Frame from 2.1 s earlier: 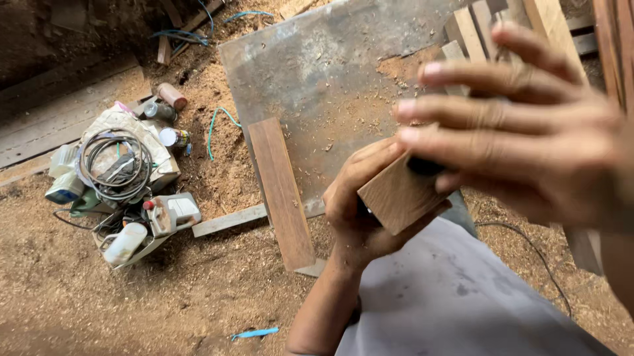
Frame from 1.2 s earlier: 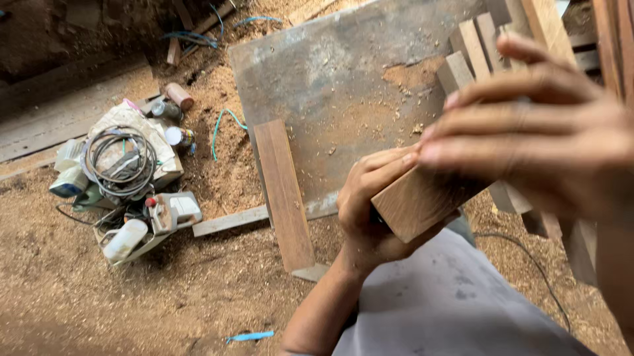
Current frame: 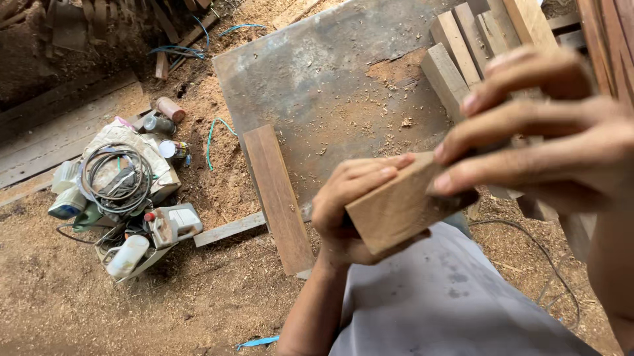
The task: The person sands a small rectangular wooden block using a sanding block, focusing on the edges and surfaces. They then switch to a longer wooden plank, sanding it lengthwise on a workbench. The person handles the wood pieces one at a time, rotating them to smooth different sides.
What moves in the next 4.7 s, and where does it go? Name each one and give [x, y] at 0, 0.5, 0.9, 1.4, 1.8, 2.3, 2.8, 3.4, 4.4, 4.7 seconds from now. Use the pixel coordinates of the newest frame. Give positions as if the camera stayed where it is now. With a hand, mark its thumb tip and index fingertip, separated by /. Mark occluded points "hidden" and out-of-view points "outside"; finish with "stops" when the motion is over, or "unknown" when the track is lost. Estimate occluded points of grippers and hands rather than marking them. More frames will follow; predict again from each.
long light-brown wooden plank: [401, 206] [389, 204] [393, 206] [381, 145] [390, 131] [375, 168] [408, 197] [450, 206] [485, 203] [471, 193]
folded piece of dark sandpaper: [458, 193] [450, 194] [456, 166] [433, 127] [456, 120] [437, 155] [475, 183] [497, 223] [527, 224] [500, 235]
left hand: [429, 228]/[396, 171] [420, 224]/[384, 164] [422, 227]/[387, 169] [416, 184]/[368, 107] [428, 146]/[371, 87] [424, 180]/[347, 154] [447, 208]/[400, 180] [491, 218]/[458, 169] [529, 225]/[509, 163] [521, 213]/[499, 140]
right hand: [475, 193]/[451, 178] [463, 227]/[431, 229] [463, 204]/[430, 201] [451, 151]/[398, 96] [484, 128]/[432, 79] [463, 173]/[433, 136] [492, 228]/[456, 203] [538, 232]/[531, 209] [564, 241]/[552, 227] [548, 242]/[529, 230]

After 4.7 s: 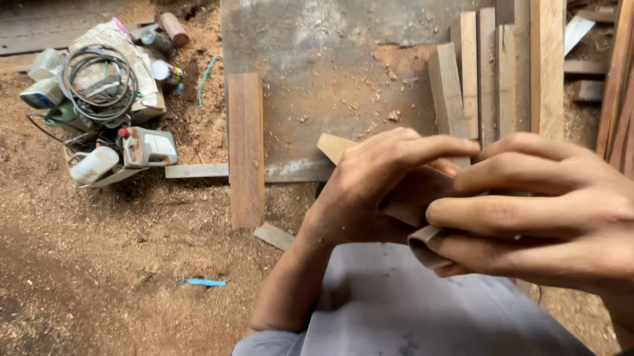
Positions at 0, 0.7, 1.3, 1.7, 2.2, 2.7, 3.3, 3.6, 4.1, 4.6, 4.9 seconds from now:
long light-brown wooden plank: [414, 196] [386, 192] [362, 126] [363, 154] [370, 158] [339, 142] [320, 129] [318, 133] [342, 119] [331, 123] [326, 118]
folded piece of dark sandpaper: [429, 246] [459, 210] [394, 136] [392, 162] [367, 161] [322, 134] [300, 110] [298, 111] [295, 114] [320, 158] [328, 162]
left hand: [457, 232]/[455, 149] [432, 248]/[398, 110] [371, 192]/[365, 146] [379, 216]/[354, 103] [365, 209]/[340, 130] [285, 131]/[287, 104] [266, 124]/[277, 101] [252, 115]/[265, 93] [260, 112]/[271, 93] [275, 112]/[285, 97] [274, 111]/[284, 95]
right hand: [471, 268]/[457, 250] [465, 246]/[449, 233] [408, 149]/[397, 129] [397, 192]/[401, 168] [372, 190]/[376, 174] [331, 150]/[328, 146] [300, 128]/[300, 120] [346, 94]/[346, 105] [293, 136]/[297, 130] [320, 177]/[317, 165] [326, 194]/[321, 179]

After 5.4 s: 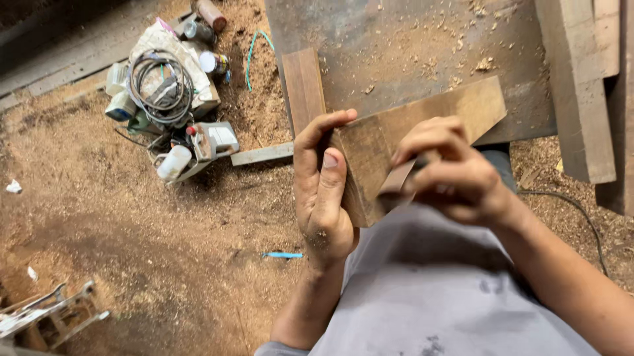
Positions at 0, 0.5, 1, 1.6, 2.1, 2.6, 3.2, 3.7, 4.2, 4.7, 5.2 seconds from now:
long light-brown wooden plank: [396, 141] [401, 154] [401, 151] [405, 164] [400, 143] [372, 111] [341, 118] [338, 151] [344, 188] [402, 216] [561, 210]
folded piece of dark sandpaper: [398, 183] [408, 163] [394, 154] [388, 98] [418, 38] [415, 77] [405, 67] [361, 172] [417, 153] [453, 221] outside
left hand: [331, 150]/[338, 118] [336, 157]/[343, 127] [336, 156]/[344, 125] [349, 161]/[346, 128] [338, 158]/[334, 128] [363, 232]/[289, 148] [351, 174]/[286, 145] [353, 277]/[281, 133] [394, 266]/[289, 140] [474, 301]/[318, 144] [633, 306]/[508, 135]
right hand: [406, 200]/[410, 193] [420, 179]/[412, 173] [411, 169]/[404, 170] [401, 97]/[396, 71] [446, 54]/[439, 63] [433, 92]/[408, 65] [403, 75]/[394, 68] [390, 183]/[352, 146] [416, 165]/[396, 150] [452, 245]/[441, 237] [580, 219]/[595, 167]

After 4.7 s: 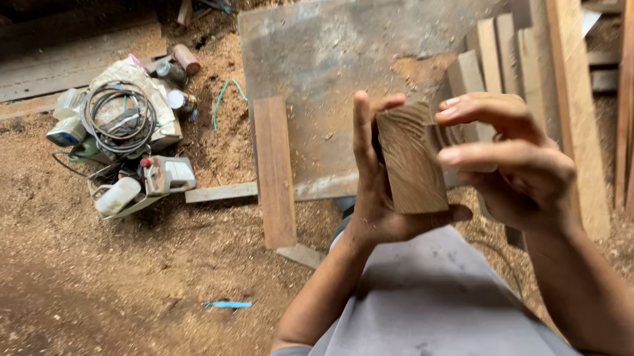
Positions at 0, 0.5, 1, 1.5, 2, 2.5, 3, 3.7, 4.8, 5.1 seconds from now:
long light-brown wooden plank: [414, 158] [516, 142] [544, 121] [546, 142] [521, 164] [468, 149] [465, 163] [470, 148] [506, 105] [469, 83]
folded piece of dark sandpaper: [456, 146] [554, 58] [591, 106] [596, 33] [564, 70] [538, 62] [539, 88] [549, 51] [573, 72] [477, 106]
left hand: [468, 226]/[353, 105] [566, 207]/[483, 92] [591, 195]/[521, 58] [579, 211]/[515, 80] [552, 225]/[486, 92] [465, 235]/[475, 80] [469, 210]/[473, 99] [471, 191]/[475, 83] [543, 139]/[485, 63] [491, 105]/[441, 41]
right hand: [451, 175]/[448, 158] [529, 139]/[531, 104] [560, 161]/[555, 150] [585, 105]/[567, 95] [557, 159]/[545, 107] [526, 124]/[547, 89] [539, 148]/[554, 114] [584, 90]/[586, 66] [607, 103]/[584, 27] [508, 123]/[475, 71]

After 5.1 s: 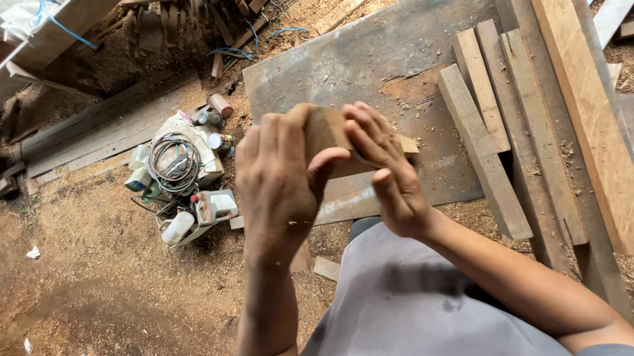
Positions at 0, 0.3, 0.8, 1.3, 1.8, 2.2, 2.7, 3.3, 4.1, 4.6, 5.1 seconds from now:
long light-brown wooden plank: [335, 138] [334, 163] [263, 199] [358, 188] [444, 170] [443, 172] [434, 177] [431, 173] [434, 167] [448, 170] [444, 166]
folded piece of dark sandpaper: [362, 150] [360, 155] [325, 171] [358, 190] [402, 180] [348, 192] [338, 199] [387, 192] [425, 176] [453, 170] [485, 158]
left hand: [354, 157]/[306, 105] [346, 188]/[285, 153] [231, 239]/[188, 215] [271, 220]/[257, 199] [336, 203]/[326, 184] [338, 211]/[330, 183] [324, 205]/[319, 185] [340, 190]/[338, 178] [379, 207]/[367, 163] [390, 197]/[388, 170] [404, 185]/[392, 166]
right hand: [382, 167]/[354, 120] [358, 179]/[349, 124] [318, 196]/[309, 157] [361, 202]/[351, 176] [399, 195]/[396, 166] [344, 205]/[344, 174] [333, 211]/[327, 180] [376, 206]/[377, 172] [417, 192]/[417, 157] [449, 187]/[444, 150] [472, 174]/[474, 135]

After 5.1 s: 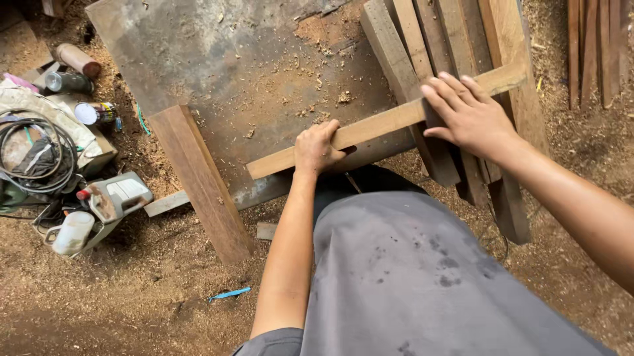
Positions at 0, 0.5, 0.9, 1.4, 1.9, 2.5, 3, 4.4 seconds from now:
long light-brown wooden plank: [391, 121] [391, 123] [389, 122] [381, 118] [379, 122] [375, 122] [374, 115] [385, 128]
folded piece of dark sandpaper: [436, 114] [389, 120] [393, 115] [398, 109] [404, 103] [386, 119] [356, 114] [355, 144]
left hand: [351, 148]/[335, 129] [347, 148]/[337, 127] [346, 148]/[338, 125] [348, 146]/[333, 127] [345, 145]/[335, 124] [343, 148]/[333, 128] [344, 137]/[331, 124] [344, 144]/[339, 132]
right hand: [423, 135]/[422, 86] [382, 123]/[379, 95] [375, 129]/[374, 107] [369, 122]/[366, 99] [370, 127]/[369, 104] [365, 139]/[364, 108] [347, 135]/[343, 120] [359, 155]/[341, 131]

